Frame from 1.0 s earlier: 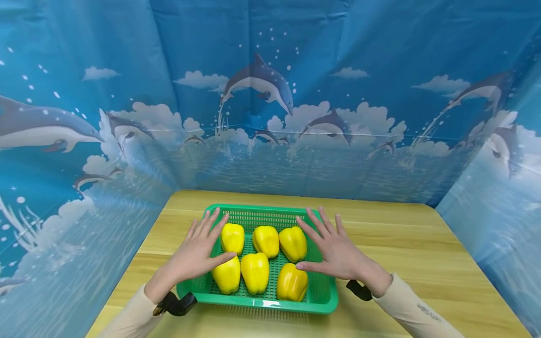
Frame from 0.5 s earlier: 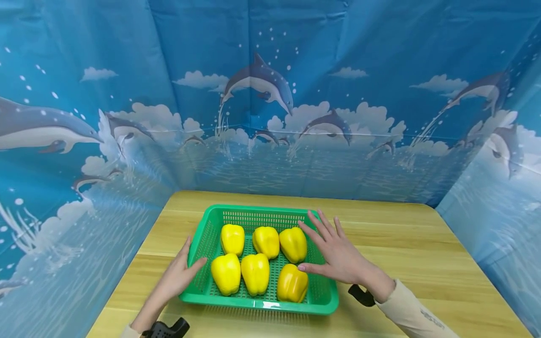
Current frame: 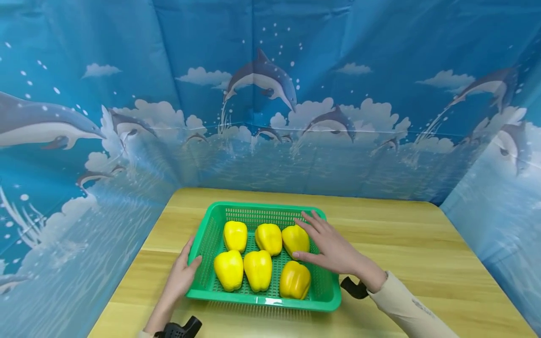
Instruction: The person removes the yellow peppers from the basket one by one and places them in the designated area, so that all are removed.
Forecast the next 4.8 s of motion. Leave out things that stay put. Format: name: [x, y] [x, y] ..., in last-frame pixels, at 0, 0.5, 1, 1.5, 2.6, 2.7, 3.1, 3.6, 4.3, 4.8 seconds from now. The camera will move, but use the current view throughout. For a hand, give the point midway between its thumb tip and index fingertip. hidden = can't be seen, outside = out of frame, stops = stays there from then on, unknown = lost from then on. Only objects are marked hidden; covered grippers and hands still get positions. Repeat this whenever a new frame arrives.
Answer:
right hand: [303, 236] [283, 231] [254, 229] [239, 222] [237, 229] stops

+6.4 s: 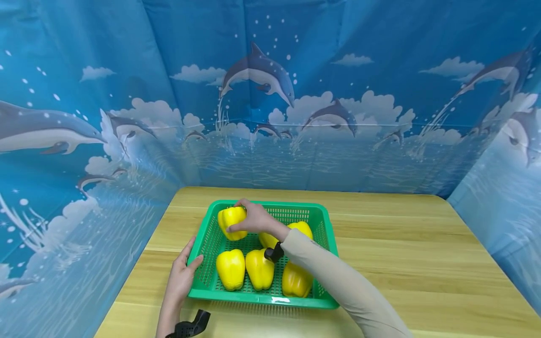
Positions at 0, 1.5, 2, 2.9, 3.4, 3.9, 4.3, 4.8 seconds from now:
yellow bell pepper: [233, 223] [252, 194] [274, 187] [309, 192] [329, 195] [342, 201] [346, 212] [348, 222]
right hand: [240, 218] [263, 189] [286, 183] [323, 185] [342, 189] [356, 195] [357, 205] [360, 214]

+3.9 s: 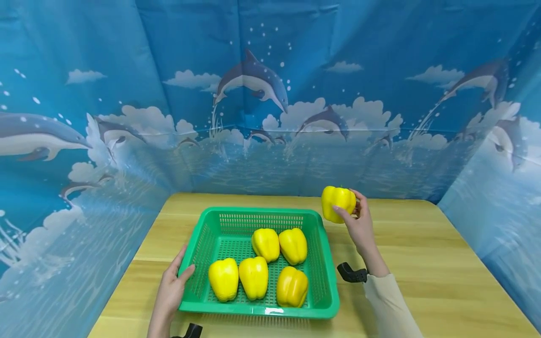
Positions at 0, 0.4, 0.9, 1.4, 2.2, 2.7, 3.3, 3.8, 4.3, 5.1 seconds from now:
yellow bell pepper: [338, 204] [342, 215] [344, 226] [343, 232] [343, 236] stops
right hand: [351, 197] [353, 208] [355, 218] [354, 225] [353, 228] [353, 229] stops

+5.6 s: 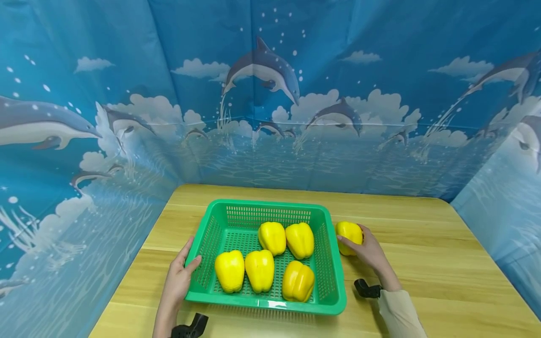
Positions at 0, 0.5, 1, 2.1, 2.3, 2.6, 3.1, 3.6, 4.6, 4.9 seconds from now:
right hand: [357, 231] [357, 231] [357, 231] [360, 233] [361, 234] [366, 231] [352, 209] [309, 214] [291, 221] [285, 221]

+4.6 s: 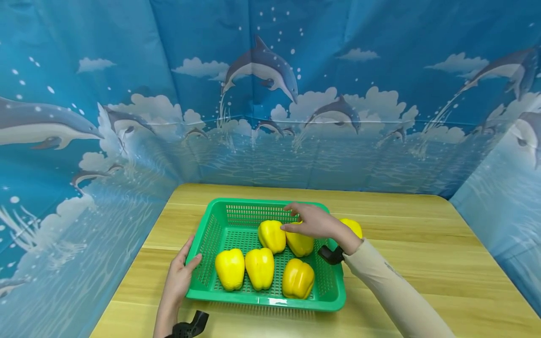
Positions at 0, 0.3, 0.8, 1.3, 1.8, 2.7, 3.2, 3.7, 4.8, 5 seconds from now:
right hand: [291, 219] [285, 220] [276, 221] [274, 222] [273, 222] [271, 228] stops

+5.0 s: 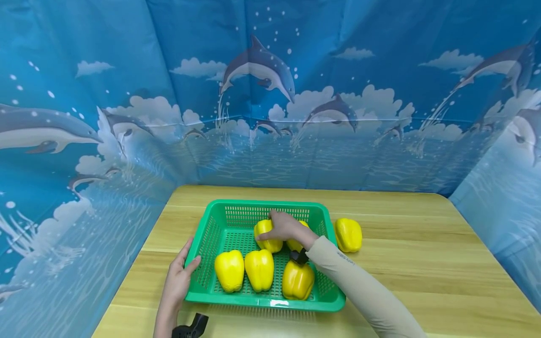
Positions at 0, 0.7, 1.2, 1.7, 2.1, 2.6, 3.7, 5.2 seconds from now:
yellow bell pepper: [268, 236] [267, 232] [264, 224] [267, 214] [271, 211] [288, 204] [346, 203] [380, 214]
right hand: [271, 227] [272, 222] [271, 217] [274, 206] [279, 202] [297, 194] [360, 190] [395, 203]

